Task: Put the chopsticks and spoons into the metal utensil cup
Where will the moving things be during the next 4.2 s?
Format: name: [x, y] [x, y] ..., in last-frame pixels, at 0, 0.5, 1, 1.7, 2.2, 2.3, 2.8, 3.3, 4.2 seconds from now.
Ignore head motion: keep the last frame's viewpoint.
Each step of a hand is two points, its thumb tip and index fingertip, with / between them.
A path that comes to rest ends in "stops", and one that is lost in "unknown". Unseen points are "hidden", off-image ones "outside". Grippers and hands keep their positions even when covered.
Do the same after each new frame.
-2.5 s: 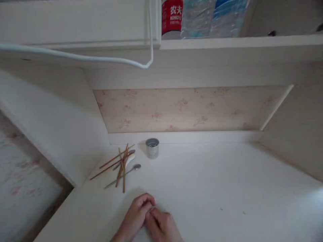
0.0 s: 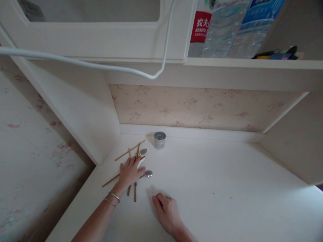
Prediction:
metal utensil cup: [159, 140] [159, 140] [159, 140] [164, 148] [178, 178] stops
wooden chopstick: [122, 173] [120, 175] [119, 177] [122, 176] [122, 176] [122, 176] [122, 176] [122, 176] [119, 181]
wooden chopstick: [138, 151] [139, 153] [138, 156] stops
wooden chopstick: [130, 150] [131, 151] [129, 161] [126, 164] stops
left hand: [144, 168]/[141, 158] [139, 157]/[135, 150] [135, 176]/[129, 166] [142, 191]/[145, 185] [144, 191]/[146, 189] [144, 191]/[146, 188] [141, 189]/[143, 187] [138, 192]/[140, 189] [130, 179]/[131, 176]
right hand: [154, 197]/[155, 207] [155, 197]/[155, 206] [157, 170]/[157, 166] [167, 148]/[166, 147] [185, 187]/[183, 181] [184, 189]/[182, 183] [189, 190]/[196, 178] [193, 201]/[194, 189] [187, 201]/[186, 194]

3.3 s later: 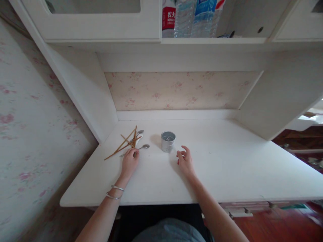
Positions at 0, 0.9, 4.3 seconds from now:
wooden chopstick: [124, 148] [121, 150] [157, 125]
left hand: [137, 153]/[139, 152] [130, 146]/[131, 145] [168, 149]/[161, 135]
right hand: [179, 152]/[181, 147] [175, 153]/[175, 151] unknown

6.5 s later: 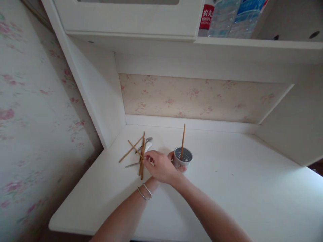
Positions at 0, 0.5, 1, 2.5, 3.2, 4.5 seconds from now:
wooden chopstick: [137, 151] [154, 141] [178, 127] [191, 143] stops
wooden chopstick: [143, 162] [143, 162] [143, 162] [143, 162] [144, 159] [161, 141]

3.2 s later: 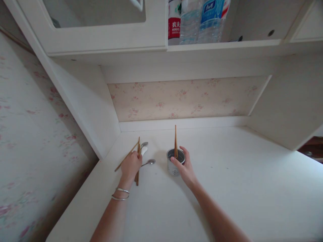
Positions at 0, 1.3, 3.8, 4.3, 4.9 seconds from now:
wooden chopstick: [138, 165] [151, 145] [173, 145] hidden hidden
wooden chopstick: [137, 167] [137, 167] hidden [138, 168] [168, 125]
left hand: [141, 155]/[139, 157] [151, 139]/[152, 137] [180, 169]/[172, 151] [180, 169]/[171, 152] [179, 170]/[176, 154]
right hand: [173, 159]/[180, 148] [176, 159]/[173, 150] unknown

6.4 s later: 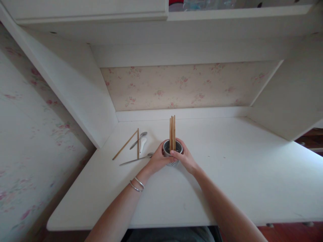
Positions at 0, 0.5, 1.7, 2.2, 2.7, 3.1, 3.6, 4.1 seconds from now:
wooden chopstick: [138, 144] [138, 144] [137, 142] [151, 113] [168, 129] [168, 132] stops
left hand: [179, 159]/[173, 141] [178, 160]/[172, 140] [136, 145]/[136, 142] [158, 124]/[156, 117] [169, 136]/[169, 136] [169, 139]/[170, 138] [169, 141]/[170, 140] [171, 142]/[173, 138]

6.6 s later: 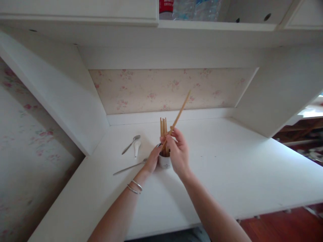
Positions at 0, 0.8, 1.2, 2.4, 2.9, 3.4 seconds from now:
wooden chopstick: [176, 122] [169, 138] stops
left hand: [163, 145]/[168, 143] [163, 146]/[168, 144] [163, 146]/[168, 145] [163, 146]/[168, 145] [162, 146]/[168, 145] [150, 155]/[151, 154]
right hand: [169, 135]/[171, 129] [171, 144]/[169, 144] [171, 145]/[168, 145] [172, 146]/[167, 146] [167, 152]/[166, 143] [162, 157]/[168, 143]

